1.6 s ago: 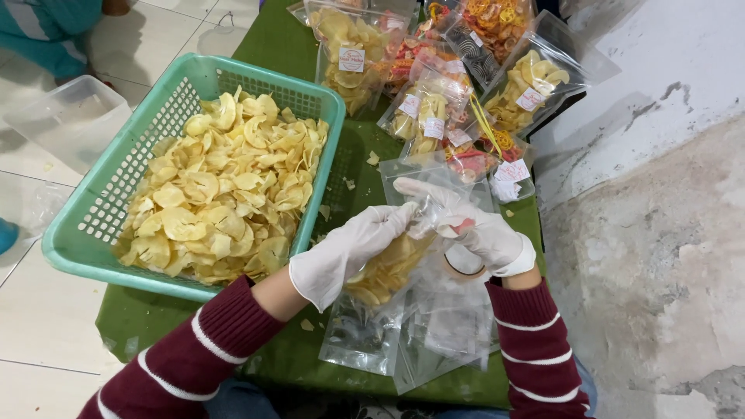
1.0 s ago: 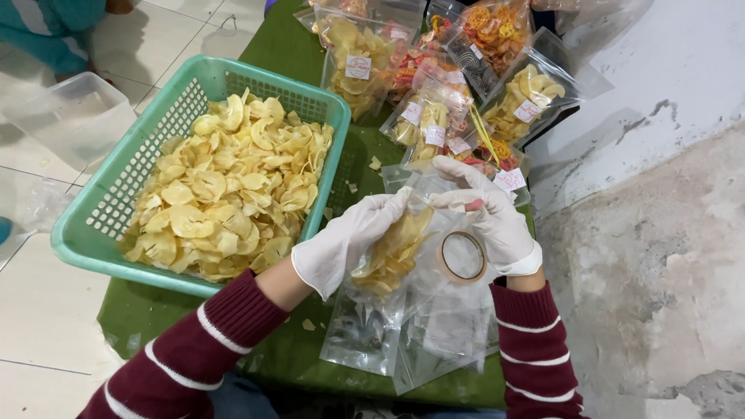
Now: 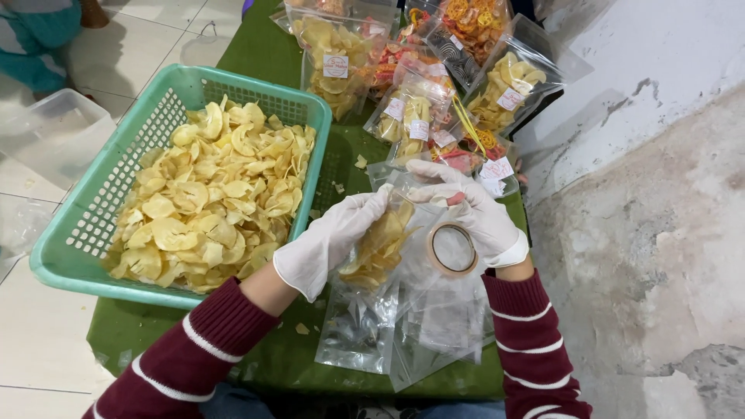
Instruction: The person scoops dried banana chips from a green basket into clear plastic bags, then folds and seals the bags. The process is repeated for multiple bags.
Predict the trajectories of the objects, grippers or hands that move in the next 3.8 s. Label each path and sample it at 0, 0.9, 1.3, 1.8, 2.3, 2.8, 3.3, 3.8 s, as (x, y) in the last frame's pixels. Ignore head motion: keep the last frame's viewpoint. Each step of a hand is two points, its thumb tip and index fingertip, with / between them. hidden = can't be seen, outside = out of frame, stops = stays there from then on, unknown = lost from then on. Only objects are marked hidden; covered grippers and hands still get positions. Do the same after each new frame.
left hand: (390, 195)/(392, 208) (409, 194)/(415, 215) (405, 192)/(411, 210) (399, 193)/(404, 210) (399, 194)/(407, 212) (417, 199)/(418, 204) (417, 227)/(408, 199) (385, 200)/(396, 217)
right hand: (424, 196)/(410, 177) (411, 201)/(395, 190) (406, 206)/(388, 199) (408, 202)/(389, 200) (422, 192)/(401, 194) (414, 193)/(405, 206) (422, 192)/(412, 188) (424, 213)/(415, 223)

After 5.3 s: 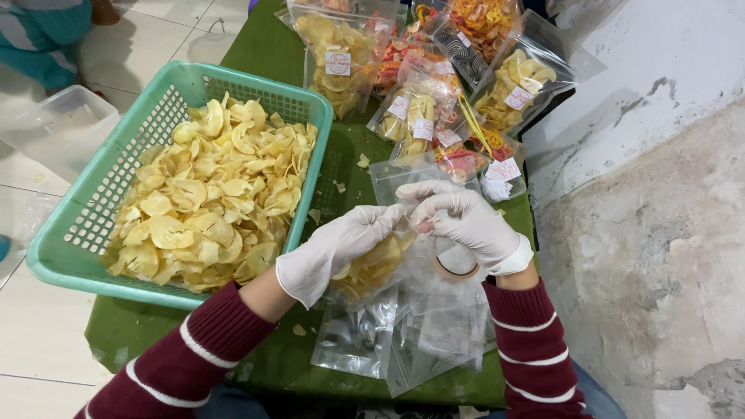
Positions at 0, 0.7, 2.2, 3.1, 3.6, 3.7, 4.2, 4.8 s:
left hand: (397, 207)/(406, 228) (406, 218)/(417, 236) (398, 215)/(408, 232) (402, 220)/(409, 240) (396, 203)/(392, 245) (396, 202)/(387, 243) (392, 206)/(400, 228) (397, 211)/(405, 235)
right hand: (410, 236)/(411, 227) (423, 240)/(428, 239) (425, 207)/(431, 209) (404, 241)/(407, 240) (458, 183)/(410, 198) (461, 190)/(405, 192) (439, 218)/(398, 190) (408, 233)/(381, 223)

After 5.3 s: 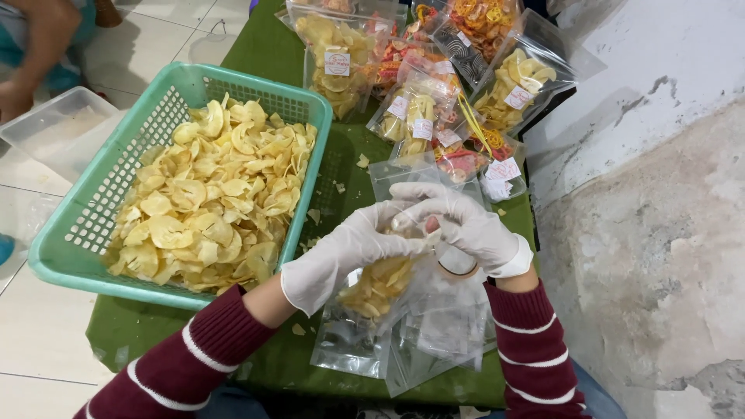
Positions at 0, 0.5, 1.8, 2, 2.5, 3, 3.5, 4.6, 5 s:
small clear zip bag of banana chips: (385, 274) (385, 252) (379, 250) (382, 249) (399, 214) (407, 232) (442, 213) (435, 223) (440, 231)
left hand: (428, 245)/(420, 218) (395, 199)/(406, 208) (421, 218)/(407, 195) (421, 213)/(411, 194) (417, 234)/(399, 195) (412, 217)/(391, 199) (406, 259)/(403, 267) (391, 249)/(383, 263) (379, 238)/(381, 251)
right hand: (415, 224)/(402, 223) (430, 211)/(412, 204) (411, 218)/(414, 184) (408, 209)/(410, 197) (447, 176)/(491, 121) (427, 246)/(435, 246) (455, 237)/(465, 245) (449, 258)/(443, 264) (450, 259)/(441, 260)

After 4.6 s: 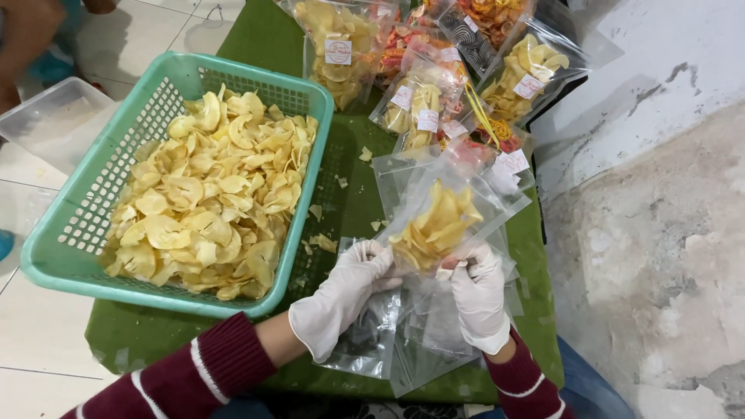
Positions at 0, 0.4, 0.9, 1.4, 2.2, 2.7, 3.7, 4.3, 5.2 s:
small clear zip bag of banana chips: (442, 220) (447, 228) (442, 251) (435, 250) (444, 253) (433, 229) (397, 204) (416, 261) (395, 307)
left hand: (397, 246)/(388, 261) (384, 235)/(386, 248) (384, 223)/(391, 244) (380, 227)/(394, 249) (384, 227)/(394, 250) (373, 224)/(383, 250) (428, 244)/(397, 197) (425, 281)/(407, 255) (408, 255)/(407, 262)
right hand: (456, 256)/(450, 262) (457, 256)/(448, 258) (443, 255)/(434, 248) (431, 260)/(406, 263) (444, 252)/(426, 255) (438, 268)/(428, 270) (423, 267)/(431, 280) (437, 246)/(442, 250) (422, 259)/(425, 264)

